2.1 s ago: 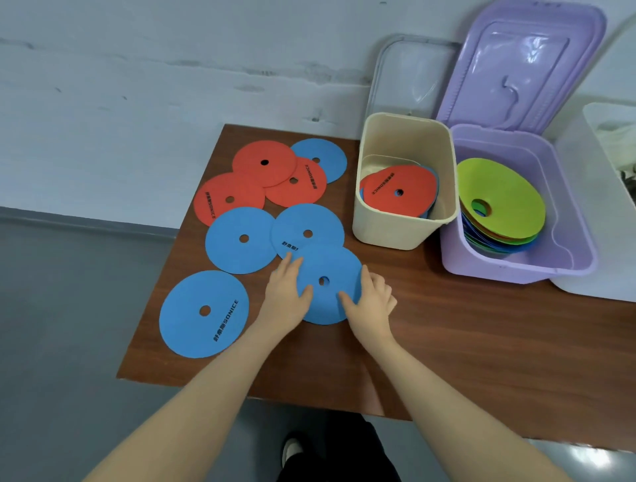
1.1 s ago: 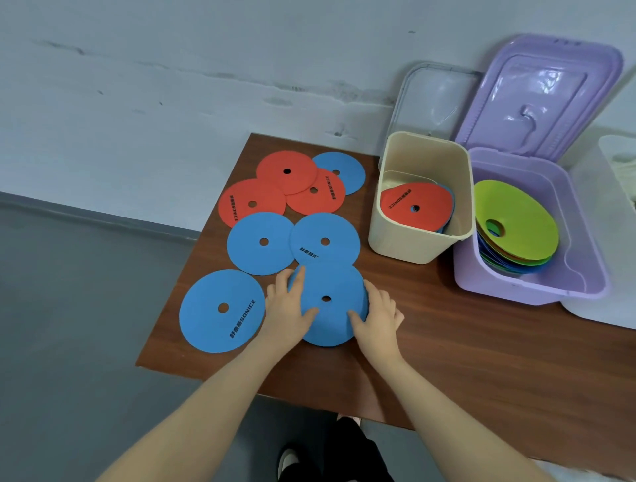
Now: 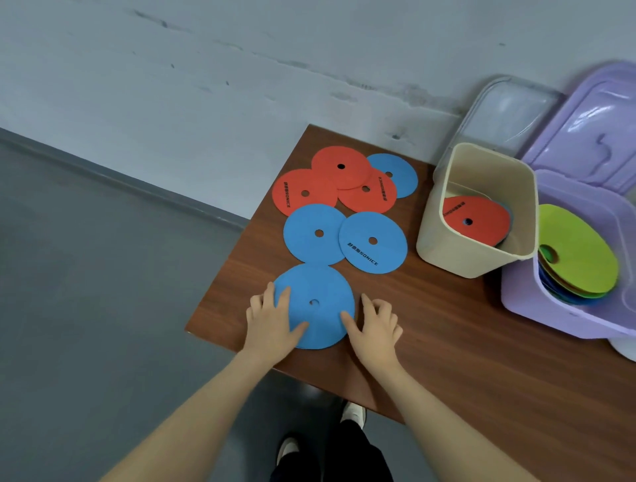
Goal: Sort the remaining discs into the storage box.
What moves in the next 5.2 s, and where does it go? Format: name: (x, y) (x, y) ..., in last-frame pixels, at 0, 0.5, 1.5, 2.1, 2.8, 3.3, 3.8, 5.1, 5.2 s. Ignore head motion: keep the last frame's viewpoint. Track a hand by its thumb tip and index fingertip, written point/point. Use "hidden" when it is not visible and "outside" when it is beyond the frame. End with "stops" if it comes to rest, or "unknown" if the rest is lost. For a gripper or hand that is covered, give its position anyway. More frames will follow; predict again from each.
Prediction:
blue disc: (314, 303) (335, 317) (333, 327) (344, 325) (493, 181) (468, 219) stops
blue disc with lettering: (373, 241) (373, 241) (373, 241) (373, 241) (373, 241) (373, 241) (373, 241) (317, 248) (317, 252)
left hand: (308, 316)/(287, 281) (328, 337)/(311, 296) (332, 335)/(321, 282) (341, 323)/(339, 272) (498, 173)/(501, 119) (464, 179)/(464, 161) (358, 190)/(358, 168) (301, 243)/(301, 213) (303, 246)/(306, 213)
right hand: (346, 310)/(366, 291) (349, 326)/(372, 302) (356, 338)/(369, 302) (371, 335)/(382, 298) (530, 184)/(547, 149) (501, 201)/(505, 184) (395, 197)/(393, 177) (315, 249)/(354, 222) (315, 250)/(354, 227)

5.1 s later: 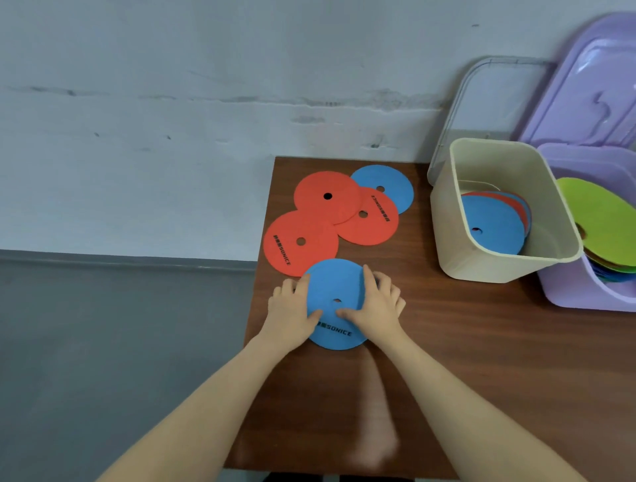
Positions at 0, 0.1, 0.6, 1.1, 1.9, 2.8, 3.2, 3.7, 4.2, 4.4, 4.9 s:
blue disc with lettering: (337, 303) (338, 308) (341, 313) (307, 247) (333, 284) (329, 301) (329, 306) (332, 314) (346, 321) (360, 311) (475, 185)
red disc with lettering: (301, 241) (301, 241) (301, 241) (309, 255) (323, 279) (325, 295) (324, 300) (328, 307) (341, 317) (358, 308) (491, 174)
left hand: (319, 307)/(307, 270) (323, 310)/(313, 269) (320, 304)/(316, 262) (294, 236)/(284, 202) (312, 290)/(305, 255) (311, 304)/(297, 257) (317, 292)/(301, 254) (308, 303)/(298, 265) (333, 324)/(325, 270) (345, 310)/(335, 261) (476, 174)/(461, 125)
right hand: (337, 307)/(367, 261) (337, 309)/(369, 266) (345, 314)/(374, 286) (320, 243)/(342, 218) (339, 282)/(366, 257) (343, 300)/(357, 268) (335, 295)/(353, 270) (342, 304)/(358, 272) (369, 320)/(366, 284) (386, 305)/(381, 269) (525, 168)/(529, 127)

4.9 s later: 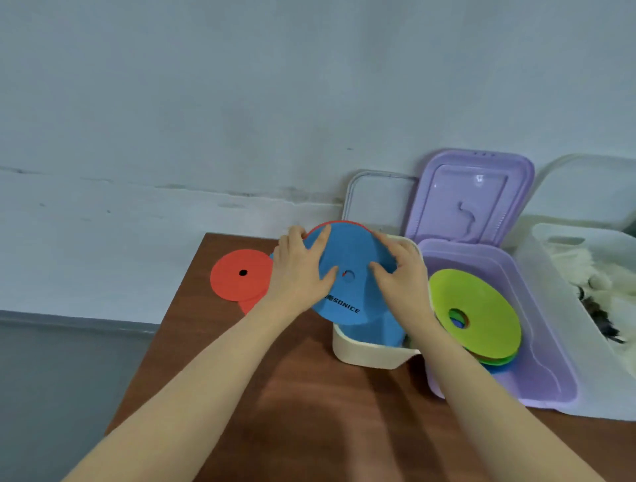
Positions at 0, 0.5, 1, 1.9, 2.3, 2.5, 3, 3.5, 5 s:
blue disc with lettering: (348, 274) (375, 316) (384, 316) stops
red disc with lettering: (345, 268) (385, 280) hidden hidden hidden hidden hidden hidden hidden
red disc: (242, 273) (242, 273) (242, 273) (243, 272) (247, 293) (262, 302) (273, 313) (279, 285) (249, 341)
red disc with lettering: (251, 303) (251, 303) (251, 303) (277, 298) (275, 311) (269, 310) hidden hidden hidden
blue disc: (293, 269) (293, 269) (293, 269) (293, 269) (293, 269) (293, 269) (293, 269) (284, 279) (249, 330)
left hand: (335, 266)/(323, 225) (364, 283)/(359, 252) (274, 268)/(271, 243) (246, 279)/(240, 254) (242, 311)/(238, 280) (243, 307)/(236, 277) (252, 309)/(253, 279) (260, 277)/(265, 252) (226, 336)/(225, 297)
right hand: (374, 264)/(373, 231) (402, 284)/(400, 266) (312, 264)/(316, 250) (277, 266)/(299, 253) (269, 289)/(289, 272) (274, 303)/(304, 289) (276, 313)/(302, 292) (292, 283)/(308, 260) (254, 332)/(275, 305)

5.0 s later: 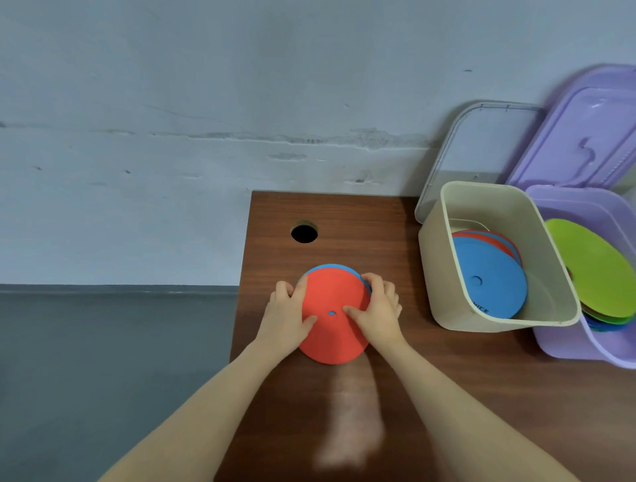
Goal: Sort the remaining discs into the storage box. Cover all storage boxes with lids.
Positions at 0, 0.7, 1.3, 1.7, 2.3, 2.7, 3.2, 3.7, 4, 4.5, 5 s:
red disc: (332, 314) (374, 240) (464, 267) (460, 270) (446, 277) (440, 284) stops
blue disc: (334, 304) (379, 231) (477, 260) (478, 264) (464, 273) hidden hidden hidden hidden hidden hidden
small gray-white lid: (481, 152) (481, 152) (481, 152) (481, 152) (481, 152) (481, 152) (479, 157) (453, 159) (452, 160) (529, 173) (516, 258)
left hand: (315, 314)/(304, 271) (379, 230)/(356, 180) (487, 245)/(474, 207) (457, 246)/(452, 211) (458, 260)/(437, 223) (472, 198)/(450, 164) (477, 135)/(468, 103) (434, 120)/(439, 108) (441, 134)/(428, 109) (509, 162)/(499, 144) (500, 320)/(470, 294)
right hand: (344, 308)/(361, 276) (416, 235)/(433, 195) (528, 249)/(532, 222) (535, 237)/(526, 216) (509, 260)/(500, 232) (518, 191)/(524, 157) (513, 151)/(510, 120) (496, 134)/(489, 111) (490, 146)/(491, 111) (579, 183)/(563, 148) (558, 314)/(529, 296)

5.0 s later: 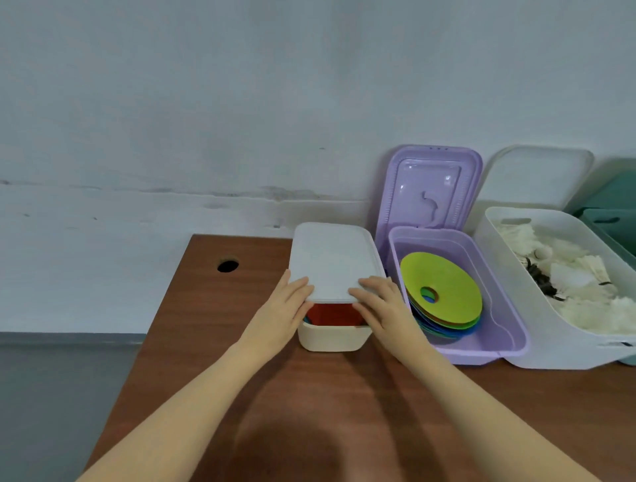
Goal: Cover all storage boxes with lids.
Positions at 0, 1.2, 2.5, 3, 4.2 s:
small gray-white lid: (335, 261) (335, 276) (335, 276) (344, 279) (344, 279)
purple lid with handle: (429, 196) (429, 196) (429, 196) (429, 196) (448, 181)
left hand: (313, 302)/(310, 292) (317, 310)/(316, 294) (333, 274)/(325, 248) (375, 226)/(359, 213) (438, 158)/(423, 128)
right hand: (356, 298)/(352, 292) (355, 310)/(355, 308) (351, 275)/(360, 258) (409, 236)/(410, 219) (488, 167)/(509, 131)

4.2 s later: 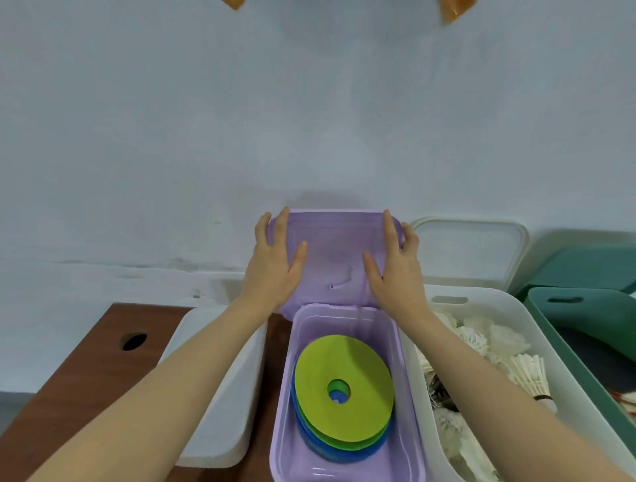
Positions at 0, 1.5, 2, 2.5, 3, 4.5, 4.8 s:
purple lid with handle: (336, 260) (341, 389) (343, 392) (340, 389) (339, 392) (337, 381) (337, 381)
left hand: (303, 241)/(286, 207) outside/(299, 453) outside/(321, 434) outside/(312, 438) outside/(316, 440) (320, 354)/(322, 321) (396, 303)/(392, 273)
right hand: (366, 250)/(387, 210) outside/(381, 468) outside/(386, 466) outside/(382, 473) outside/(382, 479) (380, 368)/(385, 342) (455, 316)/(455, 289)

